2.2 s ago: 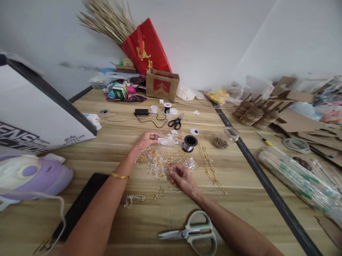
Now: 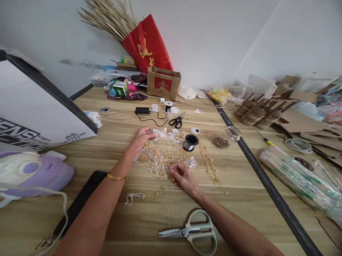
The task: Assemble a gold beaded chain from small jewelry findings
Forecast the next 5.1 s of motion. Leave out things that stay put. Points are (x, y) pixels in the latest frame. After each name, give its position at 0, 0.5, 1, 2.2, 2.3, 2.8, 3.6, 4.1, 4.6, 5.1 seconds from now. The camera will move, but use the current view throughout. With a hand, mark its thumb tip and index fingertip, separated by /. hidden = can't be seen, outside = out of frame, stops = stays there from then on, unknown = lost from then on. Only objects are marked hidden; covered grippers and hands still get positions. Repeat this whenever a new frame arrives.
small clear plastic bag of findings: (159, 134) (149, 127) (151, 134) (133, 153) (133, 152) (134, 152) (135, 156) (135, 158) (136, 162) (138, 169)
left hand: (159, 135)/(155, 132) (146, 123)/(145, 125) (150, 131)/(149, 131) (132, 155)/(135, 150) (132, 156)/(134, 149) (134, 155)/(137, 148) (132, 164)/(134, 154) (133, 162)/(134, 163) (126, 172)/(136, 167) (129, 177)/(137, 176)

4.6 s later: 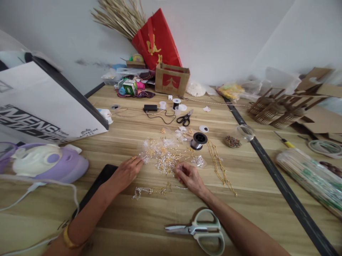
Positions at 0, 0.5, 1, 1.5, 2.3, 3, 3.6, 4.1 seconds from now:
small clear plastic bag of findings: (144, 158) (146, 164) (146, 164) (149, 165) (150, 168) (148, 167) (146, 163) (145, 152)
left hand: (135, 167)/(144, 163) (137, 172)/(145, 172) (138, 168)/(141, 173) (142, 165)/(148, 167) (144, 169)/(148, 170) (143, 170)/(145, 173) (140, 168)/(144, 169) (142, 161)/(145, 163)

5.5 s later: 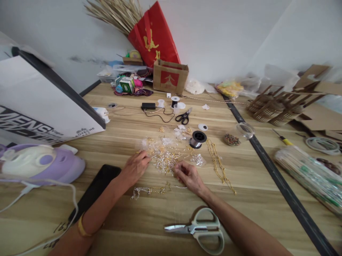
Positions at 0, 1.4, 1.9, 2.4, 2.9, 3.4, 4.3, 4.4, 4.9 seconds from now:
small clear plastic bag of findings: (142, 149) (141, 156) stops
left hand: (148, 161)/(149, 165) (148, 163)/(151, 163) (154, 168)/(153, 173) (152, 167)/(152, 174) (156, 168)/(155, 172) (171, 168)/(170, 171) (168, 166)/(171, 168) (168, 167)/(172, 170) (173, 168)/(175, 169)

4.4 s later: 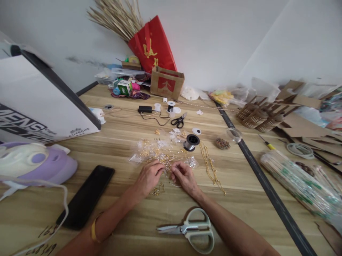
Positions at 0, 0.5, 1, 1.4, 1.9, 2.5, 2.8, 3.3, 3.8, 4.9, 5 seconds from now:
left hand: (163, 168)/(166, 171) (167, 169)/(169, 170) (166, 168)/(166, 165) (167, 171)/(166, 167) (168, 173)/(166, 169) (168, 174)/(169, 175) (169, 170)/(167, 172) (170, 170)/(167, 171) (169, 170)/(167, 171) (169, 172)/(168, 173) (168, 173)/(168, 173)

